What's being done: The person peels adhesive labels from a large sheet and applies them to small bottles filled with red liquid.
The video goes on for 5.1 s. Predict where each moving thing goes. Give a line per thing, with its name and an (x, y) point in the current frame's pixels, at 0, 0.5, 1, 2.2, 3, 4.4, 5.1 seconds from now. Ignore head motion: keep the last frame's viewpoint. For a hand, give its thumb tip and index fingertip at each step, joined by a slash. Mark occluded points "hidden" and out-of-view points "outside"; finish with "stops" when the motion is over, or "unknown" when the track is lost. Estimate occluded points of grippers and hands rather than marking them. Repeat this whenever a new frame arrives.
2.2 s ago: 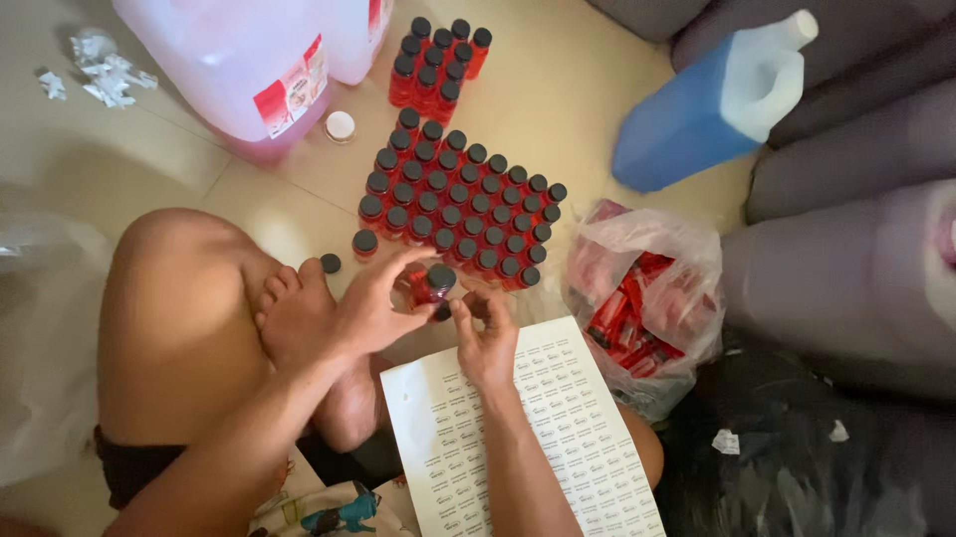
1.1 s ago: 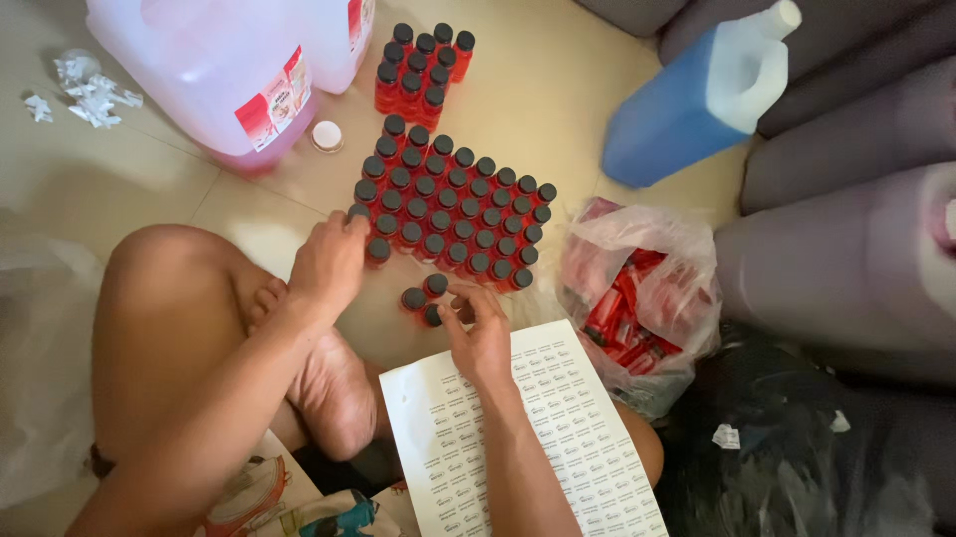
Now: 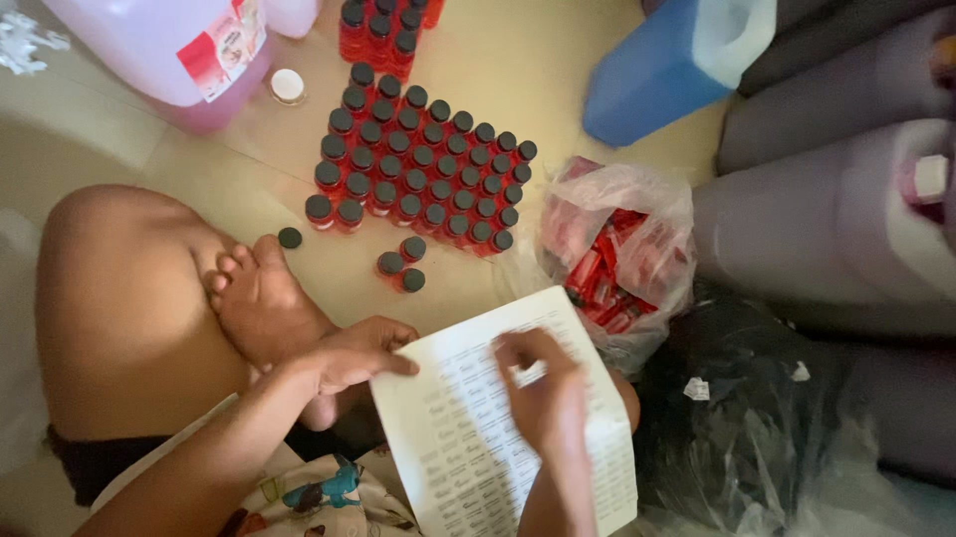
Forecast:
large white label sheet: (505, 425) (505, 428) (523, 411) (515, 403) (466, 470) (436, 497) outside
left hand: (420, 374)/(425, 365) (426, 338)/(441, 313) (413, 368)/(390, 323) (358, 349)/(372, 275) (233, 375)/(265, 298) (348, 369)/(319, 327) (335, 415)/(331, 354)
right hand: (502, 352)/(498, 345) (587, 325)/(598, 296) (654, 325)/(653, 306) (718, 478)/(765, 468) outside (555, 511)/(573, 444) (570, 529)/(568, 523)

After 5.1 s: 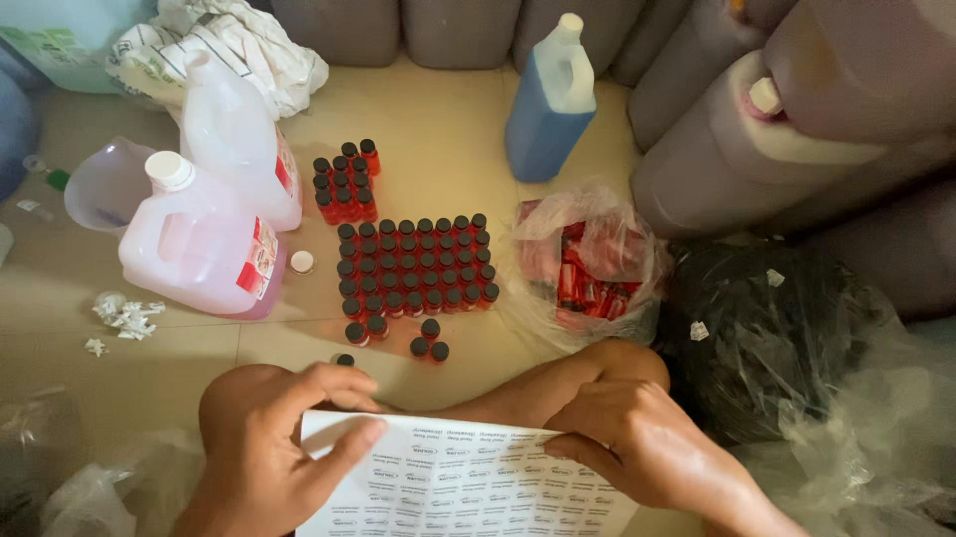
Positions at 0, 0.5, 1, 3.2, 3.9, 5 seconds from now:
large white label sheet: (463, 485) (503, 472) (510, 460) (682, 433) (610, 460) (615, 423)
left hand: (379, 417)/(367, 393) (434, 418)/(400, 414) (415, 401)/(407, 408) (537, 477)/(527, 474) (529, 477)/(498, 479) (505, 450)/(485, 468)
right hand: (547, 443)/(554, 445) (557, 410)/(565, 422) (563, 410)/(551, 389) unknown

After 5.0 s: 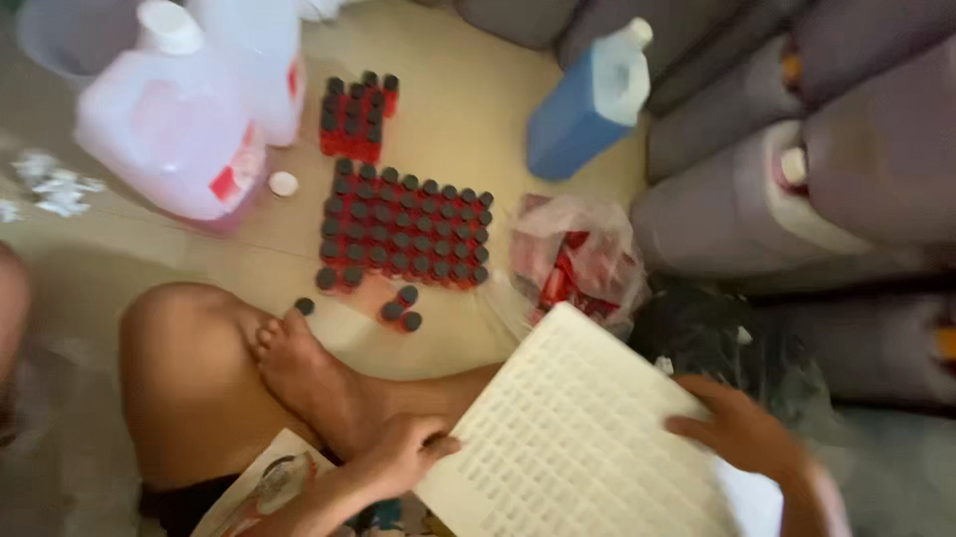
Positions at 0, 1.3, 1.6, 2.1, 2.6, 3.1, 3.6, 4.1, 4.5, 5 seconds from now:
small red bottle with black cap: (391, 315) (391, 315) (391, 315) (391, 315) (391, 315) (391, 315) (391, 315) (392, 315) (390, 294) (402, 303)
large white label sheet: (575, 440) (534, 421) (531, 416) (534, 420) (534, 421) (527, 422) (526, 411) (515, 410) stops
small white adhesive label: hidden hidden hidden hidden hidden (467, 367) (452, 301) (462, 301) (467, 300) (448, 318)
left hand: (459, 442)/(435, 455) (452, 397)/(453, 369) (449, 396)/(452, 369) (444, 397)/(452, 372) (443, 394)/(452, 371) (444, 398)/(453, 371) (429, 413)/(434, 399) (390, 325)/(385, 303) (387, 292)/(378, 274) (388, 292)/(402, 289)
right hand: (668, 420)/(664, 394) (457, 367)/(453, 359) (457, 368)/(456, 365) (456, 369)/(453, 365) (457, 366)/(452, 362) (461, 367)/(460, 368) (456, 306)/(455, 293) (464, 303)/(473, 298) (462, 303)/(468, 290) (446, 320)/(450, 315)

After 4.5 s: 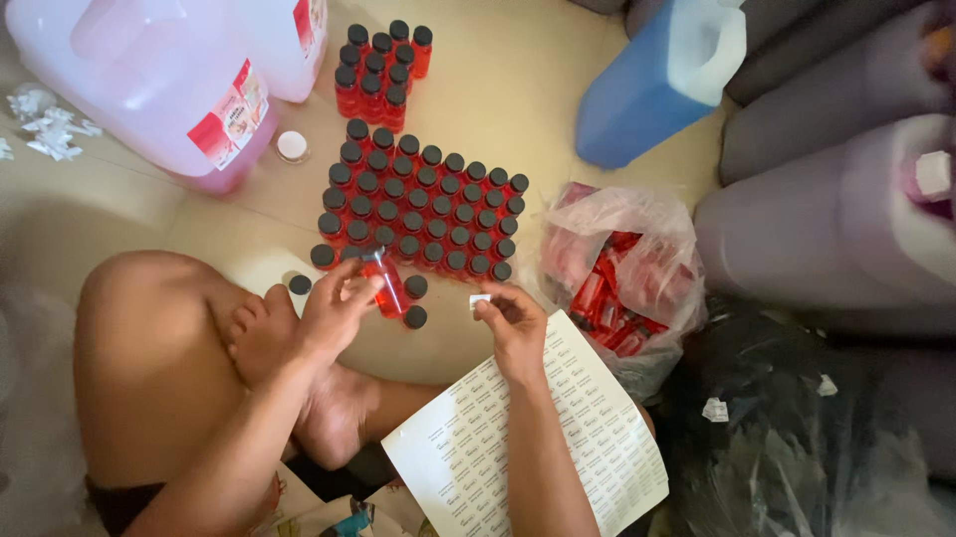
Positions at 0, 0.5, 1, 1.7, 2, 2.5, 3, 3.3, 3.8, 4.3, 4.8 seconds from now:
small red bottle with black cap: (385, 285) (397, 298) (404, 301) (405, 301) (406, 302) (415, 303) stops
small white adhesive label: (480, 301) (452, 320) (432, 324) (426, 326) stops
left hand: (384, 281)/(379, 259) (384, 281)/(404, 279) (397, 299)/(404, 279) (394, 291)/(410, 274) (400, 302)/(410, 276) (410, 307)/(416, 281) stops
right hand: (473, 304)/(482, 289) (450, 323)/(455, 317) (432, 323)/(433, 320) (429, 325)/(432, 321) (430, 323)/(434, 320) (424, 325)/(434, 301) (424, 327)/(447, 293) stops

